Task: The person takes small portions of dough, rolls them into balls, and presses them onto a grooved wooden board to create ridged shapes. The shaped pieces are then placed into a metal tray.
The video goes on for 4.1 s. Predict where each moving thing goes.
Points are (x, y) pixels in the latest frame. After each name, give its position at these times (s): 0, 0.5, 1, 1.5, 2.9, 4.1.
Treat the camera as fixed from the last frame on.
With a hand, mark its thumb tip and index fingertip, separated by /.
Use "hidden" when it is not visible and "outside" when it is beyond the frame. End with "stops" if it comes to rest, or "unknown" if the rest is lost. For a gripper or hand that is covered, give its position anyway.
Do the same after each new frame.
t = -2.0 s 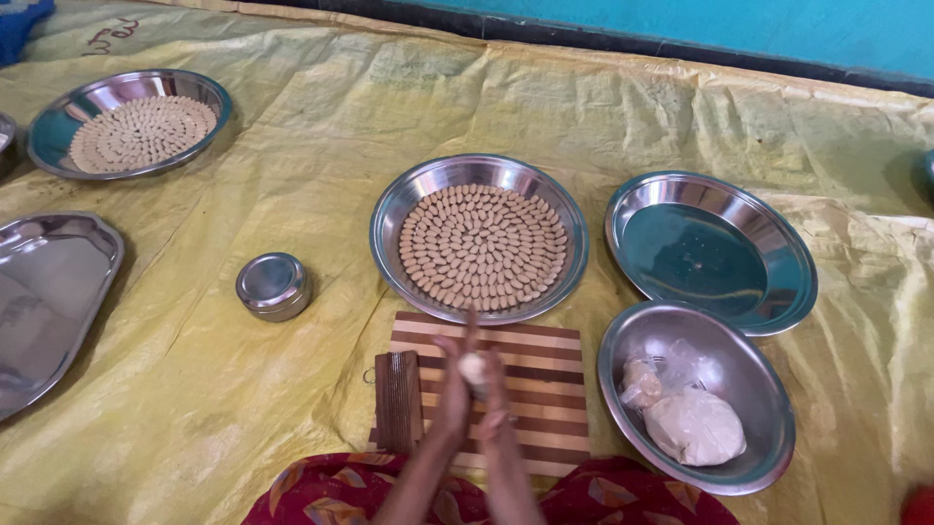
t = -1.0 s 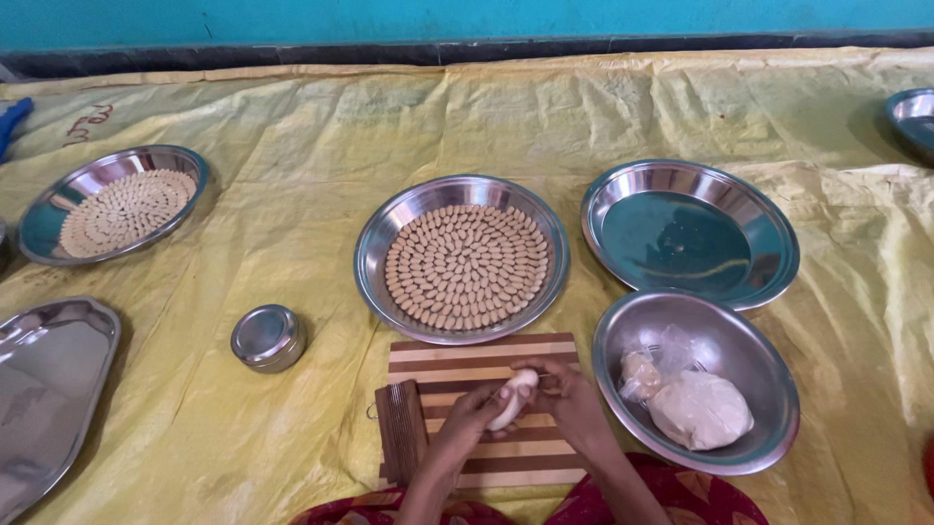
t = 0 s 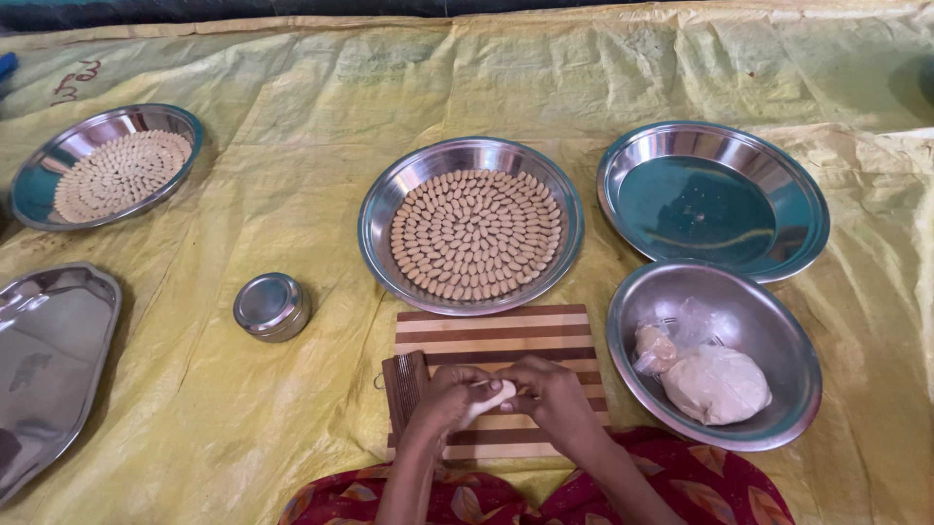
elongated lump of dough: (490, 398) (483, 395) (435, 351) (435, 366) stops
small dough piece: hidden (512, 378) (562, 333) hidden (503, 396) hidden
left hand: (500, 385)/(498, 384) (500, 385)/(496, 384) (430, 361)/(420, 339) (491, 328)/(486, 293) (469, 335)/(497, 297) (472, 442)/(501, 343)
right hand: (503, 407)/(495, 379) (527, 367)/(517, 365) (565, 345)/(566, 332) (527, 382)/(500, 370) (504, 394)/(495, 330) (559, 453)/(545, 342)

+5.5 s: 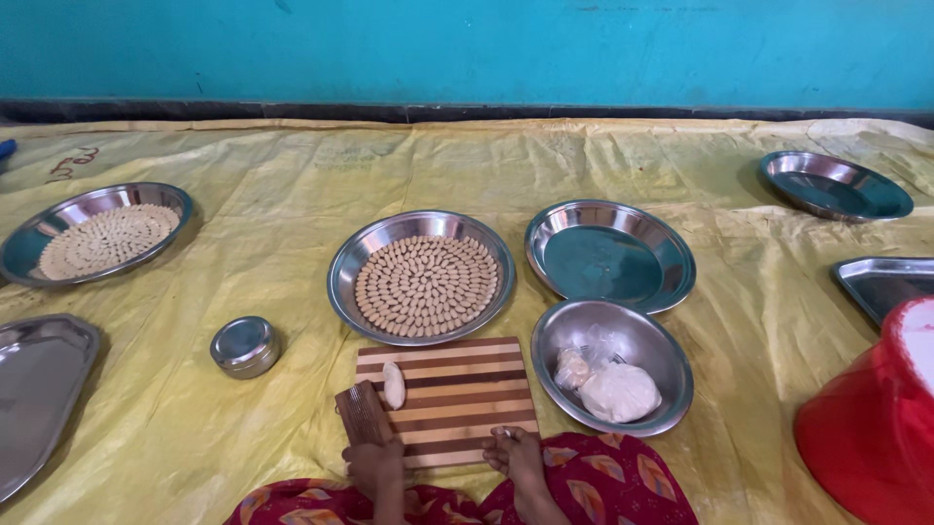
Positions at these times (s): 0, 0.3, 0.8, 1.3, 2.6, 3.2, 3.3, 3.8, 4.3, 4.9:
dark grooved wooden board: (365, 419) (348, 388) (342, 401) (456, 436) (471, 433) (475, 433) (478, 437) (484, 449) stops
small dough piece: (506, 432) (505, 435) (508, 435) (516, 380) (488, 383) (475, 409) (475, 413) (475, 416) (476, 404) (477, 396)
left hand: (398, 435)/(353, 454) (357, 444)/(333, 413) (348, 442)/(335, 422) (454, 458)/(444, 445) (470, 458)/(455, 453) (475, 451)/(470, 449) (479, 456)/(472, 453) (488, 473)/(480, 462) (490, 476)/(479, 461) (491, 469)/(474, 452)
right hand: (500, 429)/(493, 432) (497, 433)/(491, 437) (502, 430)/(496, 426) (508, 374)/(504, 377) (489, 383)/(488, 383) (473, 415)/(475, 407) (472, 419)/(474, 410) (473, 416)/(481, 397) (475, 382)/(482, 377) (479, 393)/(481, 388)

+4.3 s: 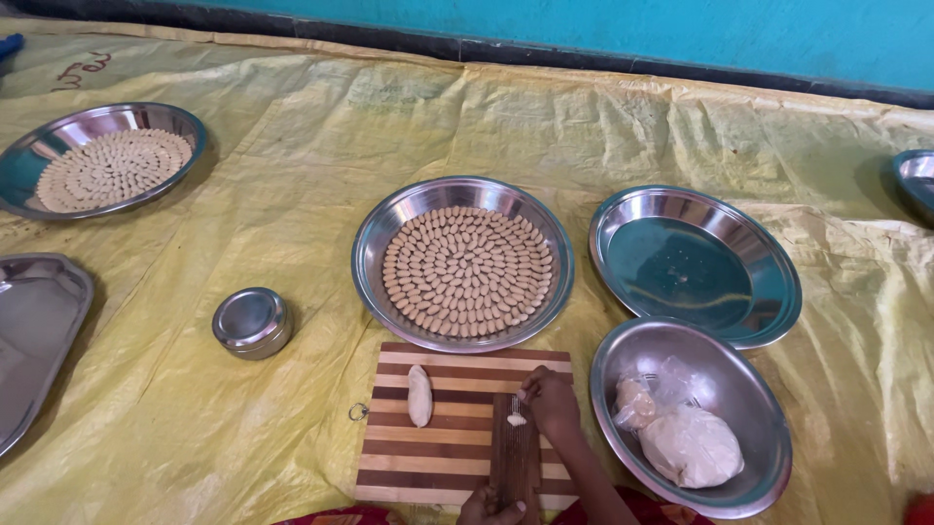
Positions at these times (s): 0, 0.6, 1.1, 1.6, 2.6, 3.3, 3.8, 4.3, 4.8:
elongated lump of dough: (419, 397) (419, 397) (419, 397) (419, 397) (419, 397) (447, 425) (488, 466) (498, 450) (511, 445)
dark grooved wooden board: (515, 456) (511, 453) (487, 435) (498, 449) stops
small dough piece: (517, 419) (517, 406) (528, 363) (499, 321) hidden hidden hidden hidden hidden
left hand: (522, 498)/(509, 473) (525, 492)/(505, 464) (489, 464)/(437, 448) (461, 433)/(424, 420) (449, 427)/(419, 416) (439, 418)/(416, 392) (509, 462)/(509, 457) (515, 469)/(509, 441) (492, 451)/(500, 431)
right hand: (518, 393)/(526, 388) (520, 402)/(522, 396) (539, 362)/(533, 355) (501, 321)/(502, 315) (481, 340)/(475, 332) (473, 427)/(465, 411) (514, 470)/(506, 448) (515, 459)/(505, 434) (522, 432)/(523, 436)

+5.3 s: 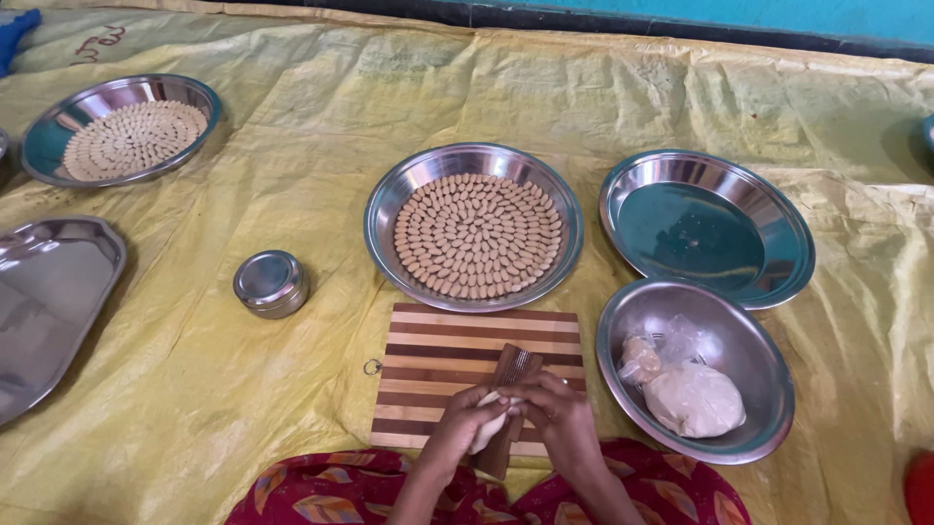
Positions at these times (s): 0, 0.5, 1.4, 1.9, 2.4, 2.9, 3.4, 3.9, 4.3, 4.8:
elongated lump of dough: (490, 420) (492, 393) (411, 371) (418, 374) stops
small dough piece: hidden hidden (544, 375) (488, 398) hidden hidden hidden (463, 414) hidden hidden
left hand: (507, 401)/(515, 404) (495, 396)/(493, 391) (448, 381)/(403, 365) (471, 375)/(481, 357) (425, 361)/(482, 341) (396, 372)/(463, 344) (396, 370)/(469, 337) (401, 363)/(466, 341) (407, 371)/(477, 346) (393, 375)/(463, 340)
right hand: (516, 402)/(505, 387) (517, 393)/(511, 377) (545, 378)/(536, 363) (504, 407)/(495, 395) (467, 433)/(454, 397) (473, 445)/(454, 408) (446, 465)/(440, 432) (473, 449)/(459, 415) (478, 446)/(467, 410) (466, 460)/(448, 416)

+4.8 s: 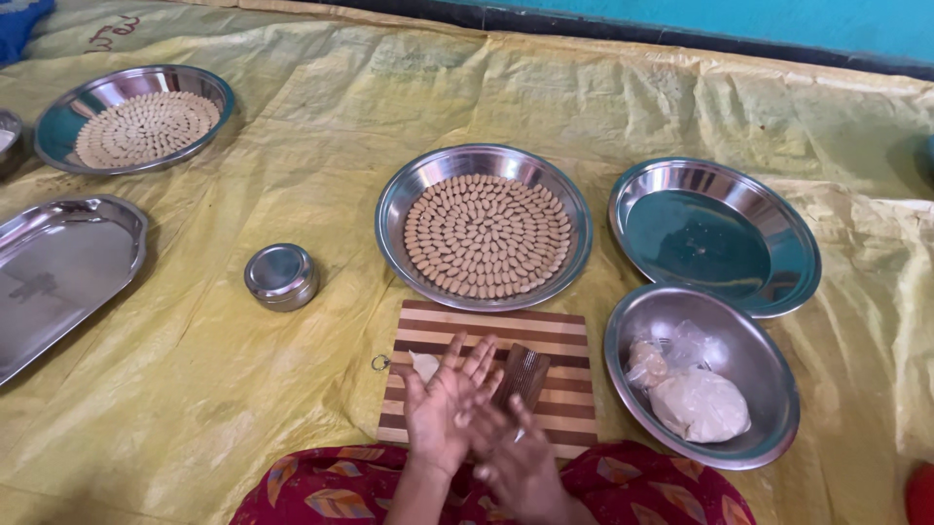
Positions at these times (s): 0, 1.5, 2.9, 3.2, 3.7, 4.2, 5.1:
small dough piece: hidden (551, 380) (532, 374) (530, 376) (527, 354) (526, 348) (520, 291)
left hand: (403, 369)/(472, 337) (515, 455)/(478, 411) (522, 447)/(538, 408) (511, 461)/(525, 451) (510, 453)/(520, 441) (508, 453)/(521, 450) (538, 444)/(536, 424)
right hand: (475, 454)/(457, 411) (547, 382)/(541, 373) (529, 379)/(532, 369) (529, 383)/(536, 365) (536, 346)/(538, 342) (543, 353)/(532, 339) (528, 286)/(526, 281)

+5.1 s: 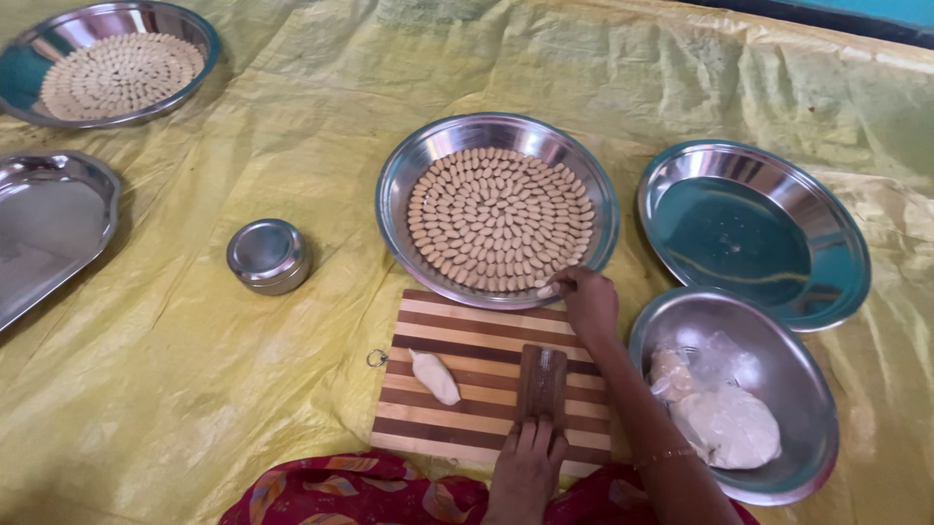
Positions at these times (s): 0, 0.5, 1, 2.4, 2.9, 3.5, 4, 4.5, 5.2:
elongated lump of dough: (435, 378) (435, 378) (435, 378) (526, 432) (516, 428) (515, 414) (516, 409) (510, 410) (432, 361)
left hand: (556, 457)/(555, 435) (560, 459)/(555, 429) (545, 459)/(552, 420) (547, 454)/(541, 428) (541, 418)/(539, 409) (527, 402)/(525, 407) (529, 400)/(531, 407) (536, 408)/(533, 403) (496, 389)/(461, 365)
right hand: (557, 286)/(555, 279) (545, 286)/(534, 283) (537, 288)/(523, 283) (560, 429)/(546, 424) (548, 426)/(539, 408) (546, 429)/(538, 398) (541, 420)/(533, 393) (548, 408)/(543, 397) (570, 392)/(565, 378)

